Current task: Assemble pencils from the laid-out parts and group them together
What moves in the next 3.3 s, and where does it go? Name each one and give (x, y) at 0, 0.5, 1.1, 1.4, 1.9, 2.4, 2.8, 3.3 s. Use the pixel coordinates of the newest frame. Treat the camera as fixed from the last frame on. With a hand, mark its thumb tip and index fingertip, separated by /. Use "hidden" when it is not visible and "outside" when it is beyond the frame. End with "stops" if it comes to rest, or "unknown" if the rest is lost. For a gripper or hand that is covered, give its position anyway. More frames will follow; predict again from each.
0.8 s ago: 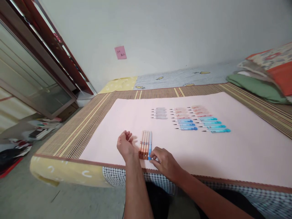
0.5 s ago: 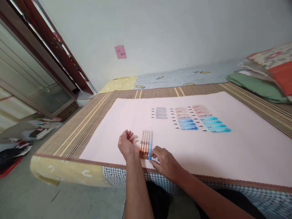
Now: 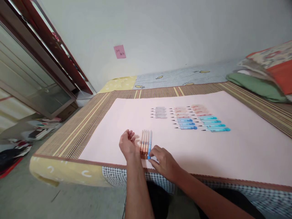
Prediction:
left hand: (128, 132)/(128, 131) (128, 132)/(129, 130) (129, 131)/(129, 130) (129, 132)/(129, 130) (136, 128)/(136, 127) (169, 125)/(169, 126) (174, 140)/(176, 142) unknown
right hand: (151, 160)/(150, 159) (151, 159)/(150, 159) (151, 159)/(150, 159) (152, 160)/(150, 158) (200, 122)/(197, 118) (195, 126)/(192, 121) (219, 143)/(213, 143) (209, 211)/(201, 189)

